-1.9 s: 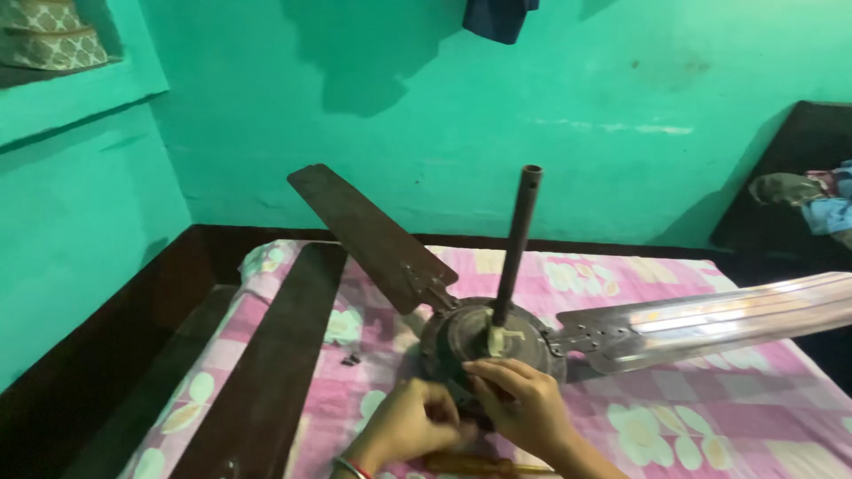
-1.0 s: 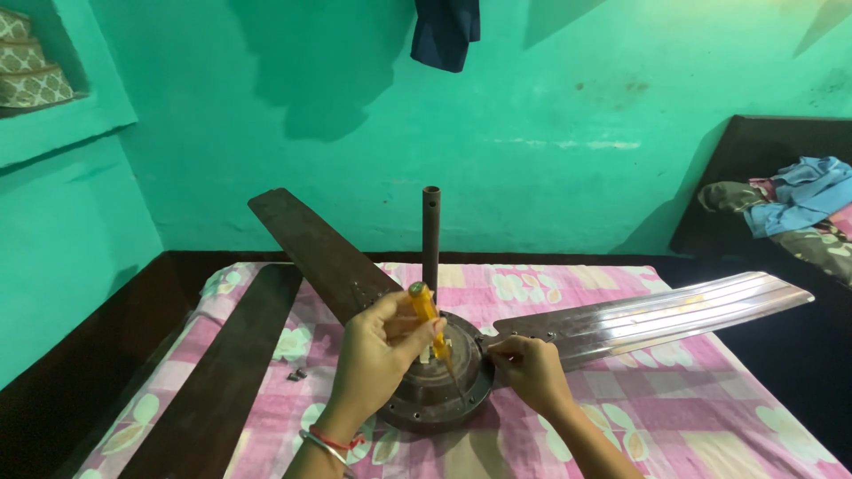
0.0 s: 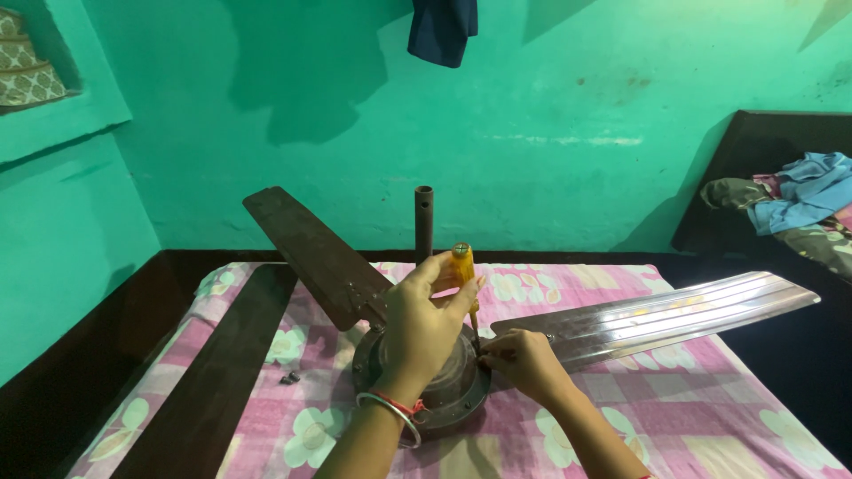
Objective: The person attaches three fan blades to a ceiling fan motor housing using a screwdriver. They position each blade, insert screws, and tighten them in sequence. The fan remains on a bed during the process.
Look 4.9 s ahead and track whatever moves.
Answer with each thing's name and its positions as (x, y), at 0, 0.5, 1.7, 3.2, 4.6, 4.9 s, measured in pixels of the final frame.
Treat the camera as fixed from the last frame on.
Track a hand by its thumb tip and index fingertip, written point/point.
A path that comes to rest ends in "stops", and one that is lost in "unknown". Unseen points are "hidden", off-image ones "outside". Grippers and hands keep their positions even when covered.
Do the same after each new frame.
yellow-handled screwdriver: (470, 293) (471, 271) (488, 257) (486, 257) (522, 247) (510, 249)
left hand: (477, 282)/(465, 255) (487, 268)/(464, 250) (505, 258)/(481, 246) (506, 258)/(480, 246) (532, 252)/(526, 225) (515, 245)/(513, 211)
right hand: (485, 360)/(482, 345) (485, 363)/(487, 350) (483, 361)/(487, 350) (481, 360)/(486, 350) (485, 356)/(506, 355) (481, 358)/(489, 349)

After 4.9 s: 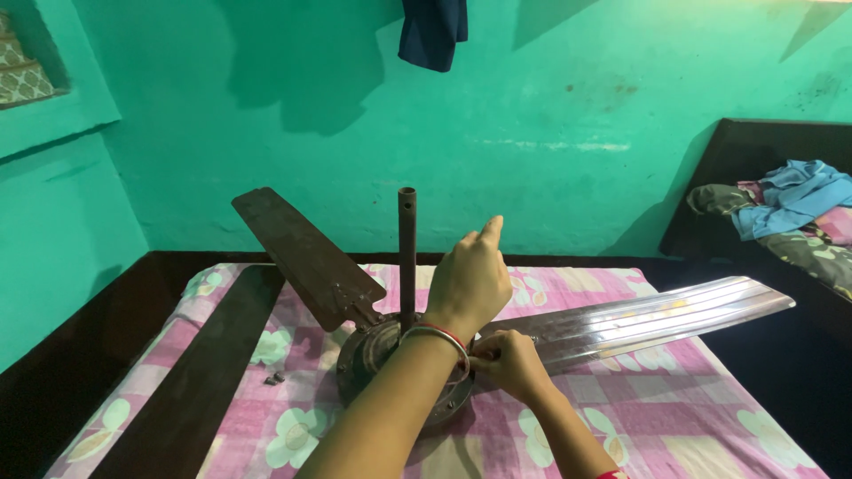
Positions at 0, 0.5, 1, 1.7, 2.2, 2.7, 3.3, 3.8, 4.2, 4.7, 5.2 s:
yellow-handled screwdriver: (493, 254) (474, 256) (487, 251) (491, 256) (495, 260) (493, 259) (491, 254) (493, 252) (494, 251) (502, 258) (491, 259)
left hand: (498, 251)/(497, 217) (488, 256)/(480, 229) (491, 255)/(492, 211) (499, 257)/(500, 214) (502, 260)/(501, 223) (498, 257)/(500, 217) (494, 262)/(491, 226) (496, 262)/(503, 215) (495, 259)/(494, 217) (508, 269)/(507, 228) (496, 264)/(504, 220)
right hand: (466, 363)/(474, 354) (469, 364)/(477, 357) (469, 364)/(478, 357) (471, 364)/(480, 359) (467, 363)/(479, 356) (469, 364)/(479, 357) (466, 363)/(478, 356) (470, 364)/(488, 360) (467, 364)/(480, 358) (469, 363)/(492, 360) (465, 366)/(475, 358)

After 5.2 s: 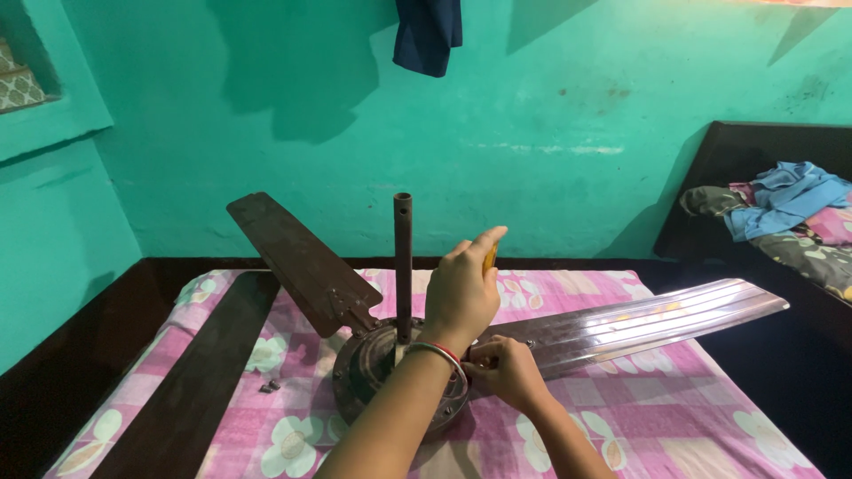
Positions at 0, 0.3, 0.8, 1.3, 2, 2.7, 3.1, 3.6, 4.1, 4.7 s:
right hand: (464, 368)/(474, 359) (480, 357)/(481, 352) (539, 357)/(536, 362) (540, 354)/(540, 366) (530, 348)/(524, 357) (529, 346)/(524, 357) (532, 349)/(530, 351) (531, 349)/(528, 353) stops

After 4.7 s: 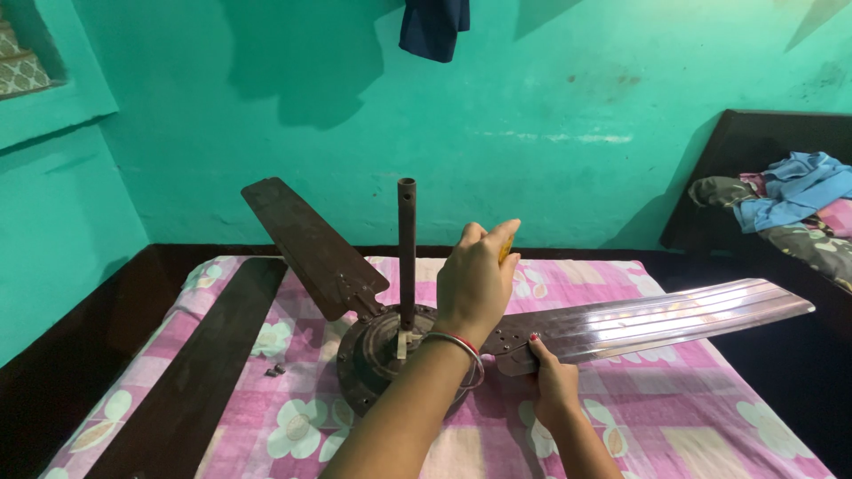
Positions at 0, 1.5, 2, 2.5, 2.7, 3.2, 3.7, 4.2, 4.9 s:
yellow-handled screwdriver: (505, 250) hidden (505, 246) (488, 248) (487, 248) (494, 250) (501, 246) (491, 246) hidden
left hand: (514, 257)/(513, 222) (503, 252)/(503, 204) (505, 259)/(508, 217) (497, 256)/(494, 222) (490, 252)/(492, 210) (501, 267)/(496, 227) (508, 251)/(513, 211) (496, 258)/(496, 212) (492, 257)/(488, 213)

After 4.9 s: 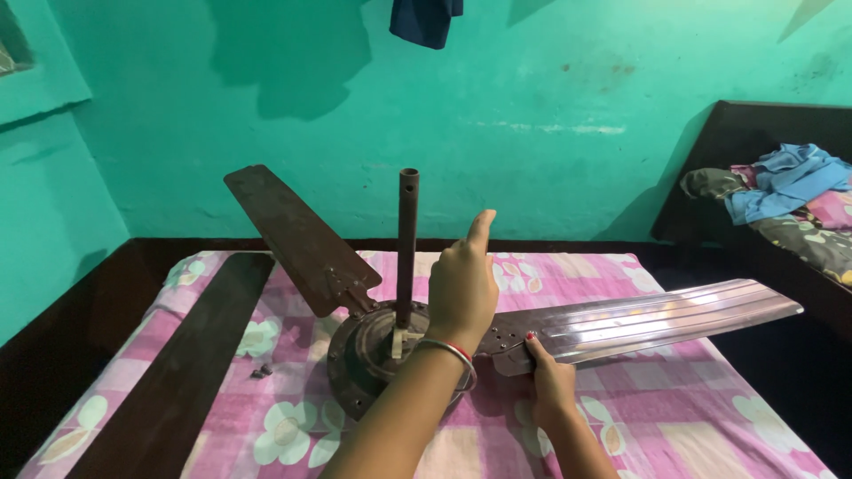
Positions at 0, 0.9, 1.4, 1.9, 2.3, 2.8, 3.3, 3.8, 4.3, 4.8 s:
left hand: (490, 254)/(486, 208) outside/(344, 472) (317, 401)/(342, 361) (359, 431)/(359, 389) (399, 437)/(394, 407) (379, 429)/(380, 382) (401, 409)/(397, 398) (408, 415)/(372, 355) (393, 408)/(376, 357) (307, 353)/(298, 340)
right hand: (531, 336)/(526, 340) (479, 375)/(482, 373) (448, 381)/(450, 363) (460, 354)/(464, 336) (457, 363)/(463, 352) (455, 368)/(452, 355) (457, 354)/(448, 347) (449, 362)/(444, 348) (448, 358)/(436, 359) (408, 376)/(426, 335)

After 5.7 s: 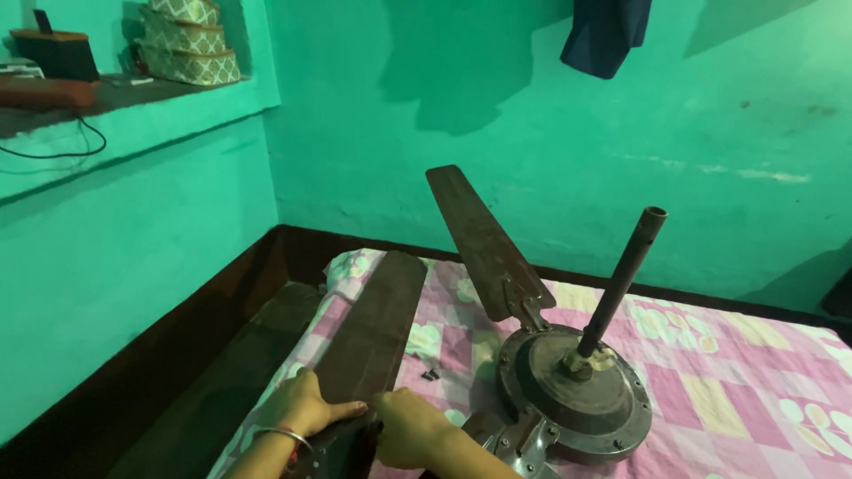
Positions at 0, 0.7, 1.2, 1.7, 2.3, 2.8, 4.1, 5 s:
single brown fan blade: (362, 362) hidden hidden hidden outside outside outside outside
left hand: (360, 405)/(309, 384) (296, 276)/(276, 329) (661, 267)/(553, 290) outside/(775, 341) (725, 450)/(734, 404) (743, 468)/(739, 427) (642, 432)/(634, 391) (665, 446)/(642, 406)
right hand: (389, 439)/(379, 417) (394, 392)/(354, 355) (615, 441)/(567, 395) (820, 461)/(800, 417) (804, 451)/(768, 404) (788, 461)/(759, 411) (701, 475)/(684, 389) (695, 459)/(675, 372)

